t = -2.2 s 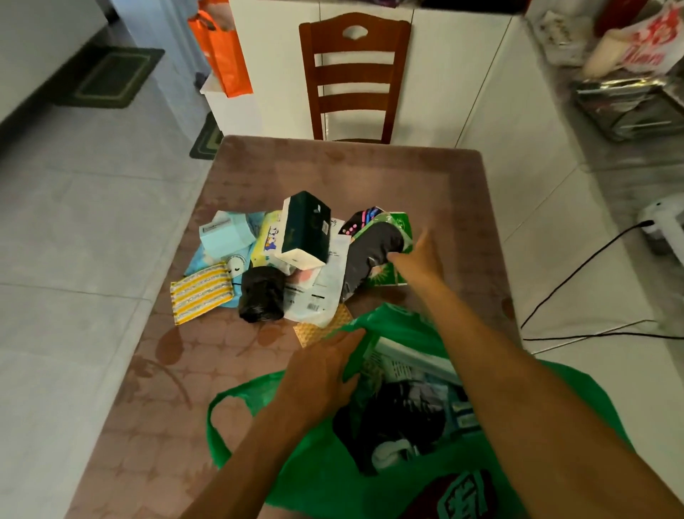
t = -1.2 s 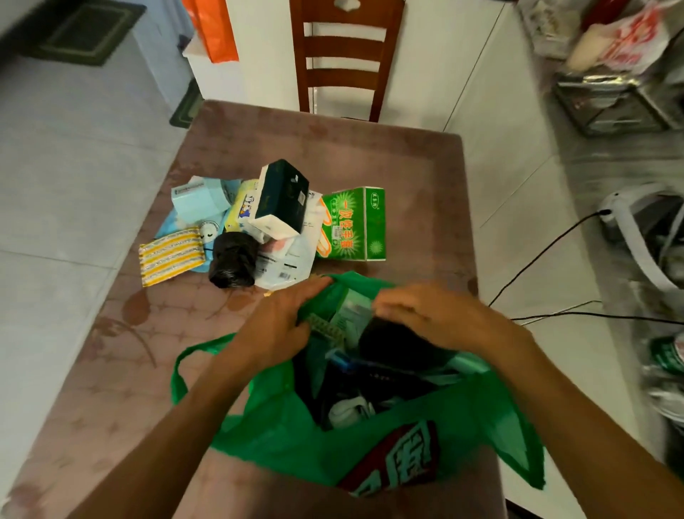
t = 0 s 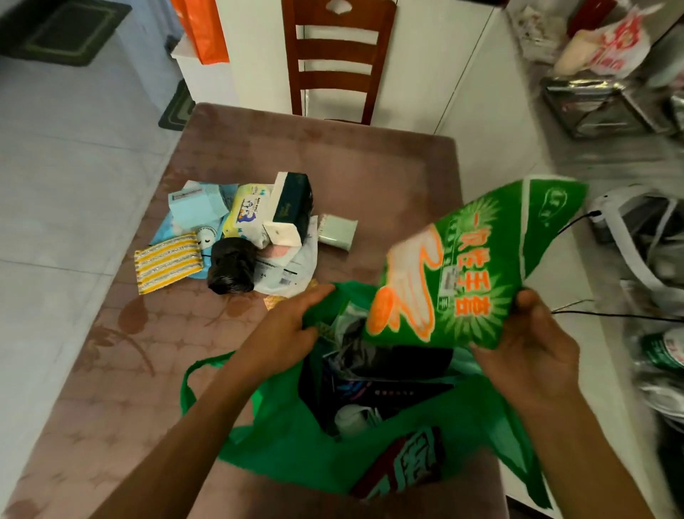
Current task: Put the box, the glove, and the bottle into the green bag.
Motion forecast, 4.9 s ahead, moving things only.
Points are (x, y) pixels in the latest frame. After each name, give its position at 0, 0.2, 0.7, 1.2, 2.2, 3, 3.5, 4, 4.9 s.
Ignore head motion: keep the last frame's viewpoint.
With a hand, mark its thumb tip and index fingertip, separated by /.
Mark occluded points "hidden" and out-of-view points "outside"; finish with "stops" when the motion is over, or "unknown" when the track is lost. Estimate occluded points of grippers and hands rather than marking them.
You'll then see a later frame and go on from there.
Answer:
green plastic bag: (363, 401) (366, 408) (406, 413) (392, 411) (372, 396) (372, 404) (365, 395) (366, 422) (349, 398)
green pack of gloves: (470, 268) (410, 346) (365, 386) (355, 391) (306, 405) (306, 405) (306, 405) (306, 405) hidden
white printed packet: (291, 265) (291, 265) (291, 265) (291, 265) (307, 222) (414, 400) stops
tan woven sponge: (278, 300) (278, 300) (278, 300) (278, 300) (278, 300) (278, 300) (290, 308) (368, 295) (339, 407)
left hand: (313, 329)/(330, 282) (313, 328)/(332, 281) (309, 338)/(334, 290) (306, 347)/(321, 299) (297, 366)/(312, 313) (297, 371)/(307, 322) (296, 376)/(304, 334) (297, 347)/(312, 298) (278, 334)/(304, 301)
right hand: (494, 298)/(467, 285) (455, 360)/(451, 356) (427, 425)/(427, 398) (367, 374)/(366, 374) (321, 237)/(318, 226) (360, 291)/(344, 289) (304, 297)/(307, 293) (371, 310)/(367, 301) (263, 223)/(297, 201)

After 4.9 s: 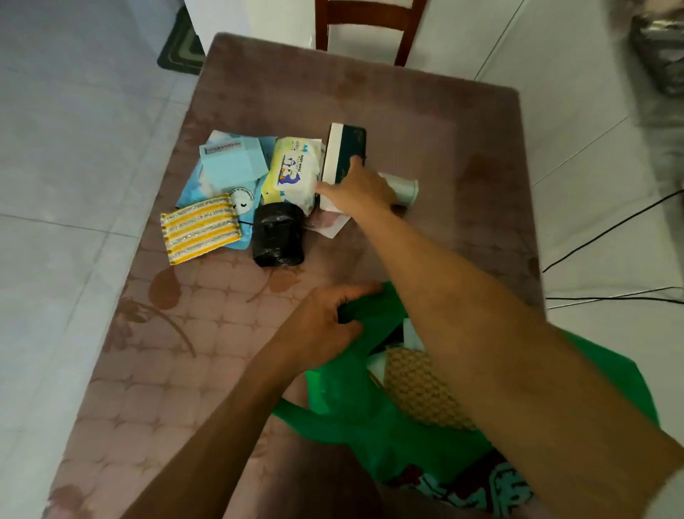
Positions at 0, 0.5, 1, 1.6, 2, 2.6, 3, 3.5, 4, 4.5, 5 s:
green plastic bag: (449, 407) (456, 399) (525, 428) (520, 425) (470, 417) (458, 396) (489, 408) (500, 410) (483, 387) (481, 346) (486, 400)
dark green and white tissue pack: (344, 161) (392, 156) (460, 327) (404, 353) (433, 355) stops
black roll of trash bags: (278, 234) (278, 234) (278, 234) (278, 234) (283, 232) (371, 189) (603, 351) (568, 337) (553, 306) stops
clear cotton swab container: (400, 189) (400, 189) (400, 189) (400, 189) (400, 189) (400, 189) (400, 189) (400, 189) (400, 189) (386, 189) (500, 214)
left hand: (353, 325)/(384, 287) (367, 326)/(402, 281) (408, 332)/(456, 277) (388, 343)/(435, 278) (302, 266)/(280, 219) (390, 249)/(371, 133) (648, 401)/(600, 319) (568, 366)/(523, 315) (409, 315)/(420, 300) (402, 301)/(411, 296) (410, 301)/(421, 298)
right hand: (317, 187)/(353, 161) (417, 208)/(446, 183) (500, 388)/(519, 311) (405, 385)/(395, 333) (409, 268)/(402, 277) (636, 323)/(621, 318) (660, 320)/(631, 311) (638, 341)/(635, 341) (442, 205)/(434, 191) (397, 208)/(398, 179) (539, 218)/(508, 220)

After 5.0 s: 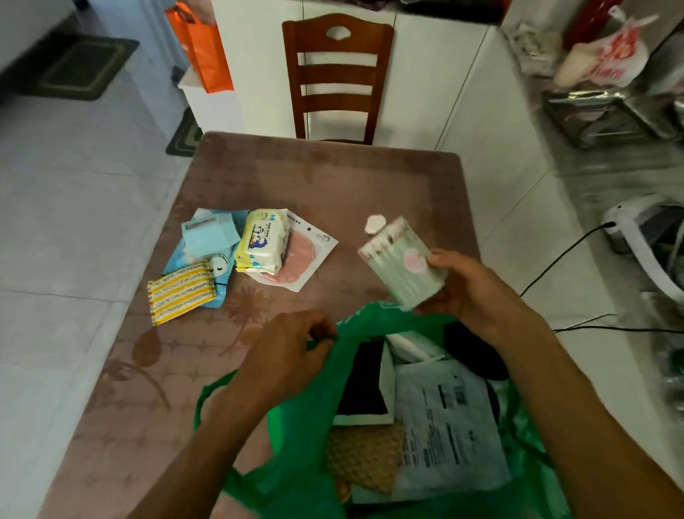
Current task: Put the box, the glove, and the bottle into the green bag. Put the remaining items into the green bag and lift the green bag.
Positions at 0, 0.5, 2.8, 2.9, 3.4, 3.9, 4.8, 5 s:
green plastic bag: (395, 423) (435, 442) (346, 401) (350, 409) (430, 465) (370, 416) (348, 387) (344, 399)
clear cotton swab container: (402, 263) (435, 381) (425, 386) stops
yellow striped sponge: (182, 292) (182, 292) (167, 246) (224, 250) (477, 422) stops
light blue mug: (210, 234) (210, 234) (210, 234) (210, 234) (210, 234) (210, 234) (203, 239) (199, 207)
left hand: (332, 340)/(340, 337) (353, 375)/(339, 346) (200, 270)/(132, 190) (266, 312)/(212, 212) (457, 390)/(432, 336) (224, 277)/(214, 267) (227, 254)/(199, 237) (222, 226)/(189, 157)
right hand: (421, 265)/(406, 268) (471, 379)/(478, 342) (467, 317)/(452, 301) (512, 307)/(497, 296) (595, 362)/(598, 374) (424, 316)/(423, 318) (433, 305)/(429, 303) (494, 289)/(487, 279)

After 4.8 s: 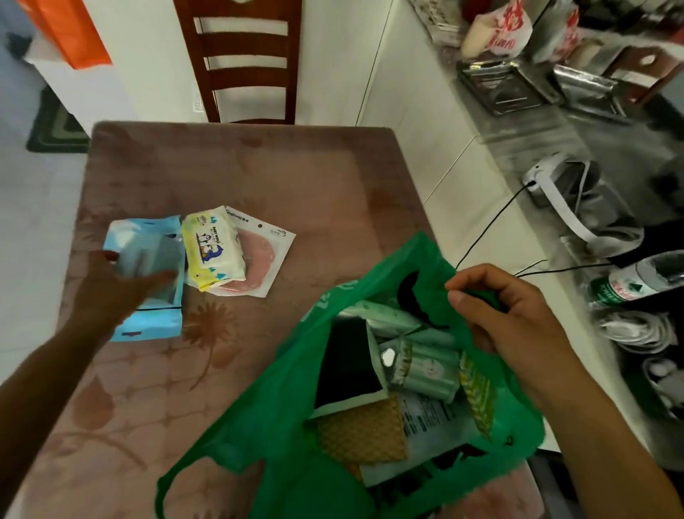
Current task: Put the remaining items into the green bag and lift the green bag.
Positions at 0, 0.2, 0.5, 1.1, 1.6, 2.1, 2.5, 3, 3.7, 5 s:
green plastic bag: (385, 396) (395, 413) (444, 431) (459, 453) (374, 382) (355, 373) (384, 401) (539, 444) (441, 428) (452, 427)
light blue mug: (147, 262) (172, 233) (469, 385) (443, 411) stops
yellow and white wet wipes pack: (214, 248) (214, 248) (214, 248) (214, 248) (214, 248) (214, 243) (264, 251) (425, 332) (409, 316) (409, 316)
blue pack of disposable gloves: (146, 294) (146, 294) (146, 294) (146, 294) (146, 294) (146, 294) (146, 294) (146, 294) (146, 294) (285, 264)
left hand: (186, 275)/(139, 260) (211, 254)/(149, 171) (511, 461)/(477, 353) (453, 399)/(444, 378) (221, 281)/(199, 283) (206, 257)/(209, 261) (228, 256)/(248, 238) (479, 391)/(490, 388) (173, 347)/(172, 342) (219, 311)/(249, 315)
right hand: (450, 294)/(450, 294) (517, 271)/(516, 264) (587, 283)/(597, 278) (490, 316)/(499, 319) (409, 285)/(406, 283) (404, 268)/(399, 262) (497, 242)/(501, 235) (593, 290)/(603, 294) (454, 294)/(439, 302) (543, 275)/(538, 268)

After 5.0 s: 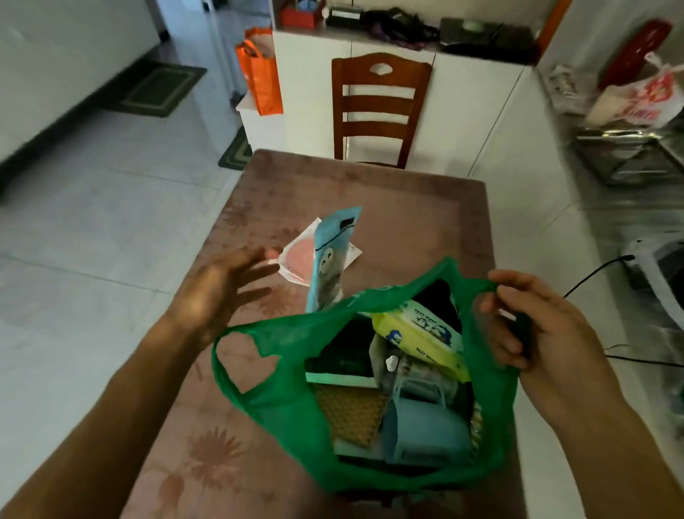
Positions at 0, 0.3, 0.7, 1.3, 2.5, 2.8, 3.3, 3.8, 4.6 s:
green plastic bag: (385, 385) (409, 394) (388, 342) (391, 351) (422, 413) (398, 394) hidden hidden (396, 402)
blue pack of disposable gloves: (332, 260) (356, 248) (356, 248) (348, 254) (418, 396) (384, 372) stops
pink round pad in white packet: (306, 257) (306, 257) (306, 257) (306, 257) (306, 257) (306, 257) (306, 257) (319, 253) (388, 236)
left hand: (260, 251)/(276, 259) (341, 301)/(338, 291) (339, 276)/(335, 269) (332, 271)/(323, 256) (359, 422)/(379, 331) (341, 302)/(341, 290) unknown
right hand: (499, 291)/(489, 281) (525, 305)/(513, 296) (489, 299)/(479, 294) (493, 344)/(468, 322) (618, 333)/(542, 304) (559, 332)/(501, 303) unknown

